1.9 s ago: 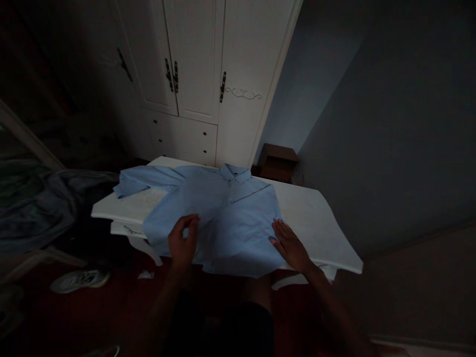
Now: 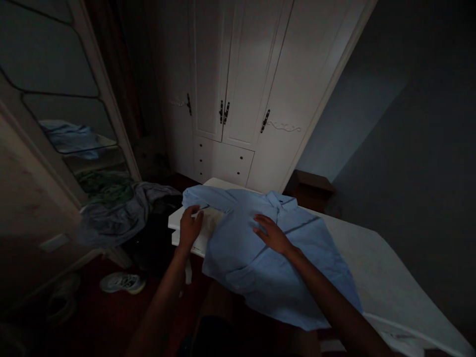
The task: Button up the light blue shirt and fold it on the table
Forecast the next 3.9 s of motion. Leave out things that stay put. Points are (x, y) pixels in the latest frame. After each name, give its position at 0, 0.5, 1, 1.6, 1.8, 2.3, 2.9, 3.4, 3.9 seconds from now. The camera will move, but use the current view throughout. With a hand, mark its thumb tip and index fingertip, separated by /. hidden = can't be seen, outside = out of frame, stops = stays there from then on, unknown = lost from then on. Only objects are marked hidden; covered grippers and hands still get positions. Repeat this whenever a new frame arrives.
light blue shirt: (266, 248) (271, 238) (272, 237) (277, 246) (274, 249) (281, 251) (282, 252) (280, 252) (280, 247)
left hand: (202, 211)/(200, 208) (189, 189)/(188, 191) (188, 167)/(194, 164) (263, 196)/(270, 195) (281, 232)/(290, 223) (255, 243)/(256, 230) (245, 238)/(244, 225) (237, 228)/(236, 223) (231, 216)/(234, 217)
right hand: (255, 229)/(252, 219) (245, 220)/(241, 216) (245, 221)/(240, 217) (280, 188)/(267, 195) (281, 208)/(276, 214) (285, 247)/(286, 236) (256, 238)/(255, 224) (326, 290)/(325, 277) (324, 339)/(319, 342)

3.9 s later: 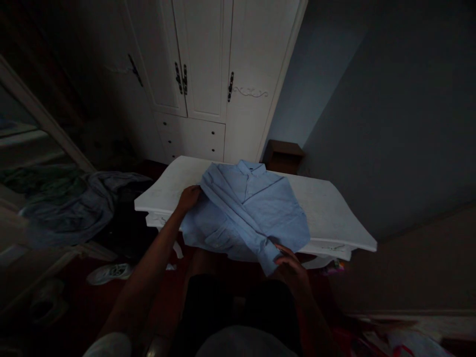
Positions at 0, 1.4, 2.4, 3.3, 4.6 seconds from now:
left hand: (200, 190)/(204, 190) (229, 229)/(232, 233) (243, 236)/(237, 242) (244, 251)/(242, 247) (194, 203)/(191, 195)
right hand: (279, 263)/(276, 266) (259, 254)/(255, 243) (262, 247)/(259, 247) (252, 245)/(256, 238) (258, 208)/(256, 205)

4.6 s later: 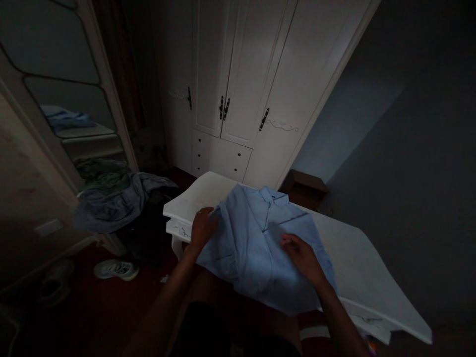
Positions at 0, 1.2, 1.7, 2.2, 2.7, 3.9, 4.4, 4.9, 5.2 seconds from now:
left hand: (217, 220)/(216, 211) (215, 208)/(224, 206) (218, 206)/(220, 209) (216, 207)/(216, 202) (220, 199)/(218, 202) (206, 258)/(203, 264) (198, 272)/(193, 277) (197, 270)/(193, 274) (198, 267)/(194, 273)

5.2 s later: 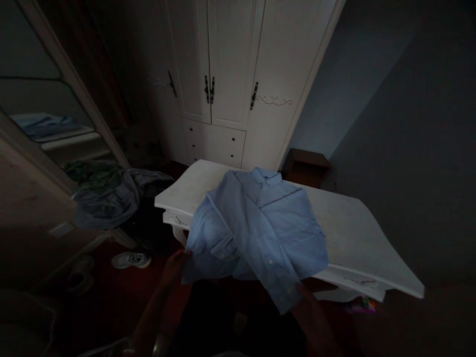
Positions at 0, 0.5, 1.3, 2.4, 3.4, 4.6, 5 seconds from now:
left hand: (193, 251)/(191, 256) (208, 203)/(207, 193) (207, 189)/(211, 192) (205, 203)/(203, 209) (199, 224)/(198, 236) (189, 231)/(186, 237) (194, 242)/(192, 252)
right hand: (295, 281)/(287, 276) (296, 280)/(291, 268) (256, 198)/(253, 198) (232, 170)/(234, 170) (235, 172)/(233, 173) (252, 194)/(252, 188) (260, 190)/(259, 184)

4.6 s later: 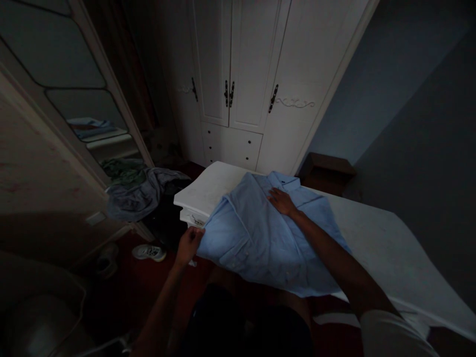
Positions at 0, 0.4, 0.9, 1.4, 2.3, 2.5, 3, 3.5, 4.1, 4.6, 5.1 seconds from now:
light blue shirt: (268, 230) (267, 226) (268, 228) (269, 229) (274, 231) (273, 230) (274, 229) (273, 222) (278, 237) (277, 248) (280, 263)
left hand: (205, 230)/(201, 236) (208, 241)/(206, 252) (206, 251)/(205, 256) (209, 253)/(201, 256) (205, 249)/(205, 257) (211, 247)/(211, 245) (220, 247)/(218, 245) (218, 267)/(216, 267) (200, 295)/(207, 280) (190, 294)/(204, 292) (215, 265)/(218, 261)
right hand: (268, 198)/(268, 192) (278, 194)/(276, 188) (369, 286)/(367, 286) (323, 296)/(322, 299) (338, 302)/(334, 307) (335, 298)/(327, 298) (340, 308)/(342, 323) (321, 327)/(318, 328) (335, 344)/(335, 317) (358, 354)/(342, 336) (360, 321)/(362, 314)

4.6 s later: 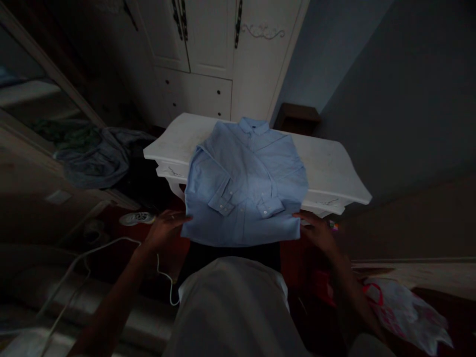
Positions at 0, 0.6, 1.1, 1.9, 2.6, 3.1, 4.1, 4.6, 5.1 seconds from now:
light blue shirt: (247, 177) (248, 181) (246, 180) (247, 180) (246, 166) (249, 153) stops
left hand: (181, 222)/(192, 220) (195, 193)/(198, 193) (197, 212)/(217, 200) unknown
right hand: (299, 224)/(291, 219) (299, 200)/(301, 198) (292, 214)/(277, 204) (286, 200)/(282, 203) (293, 177)/(286, 182) (302, 160)/(287, 161) (283, 138)/(279, 134) (288, 133)/(289, 135) (293, 136)/(294, 139)

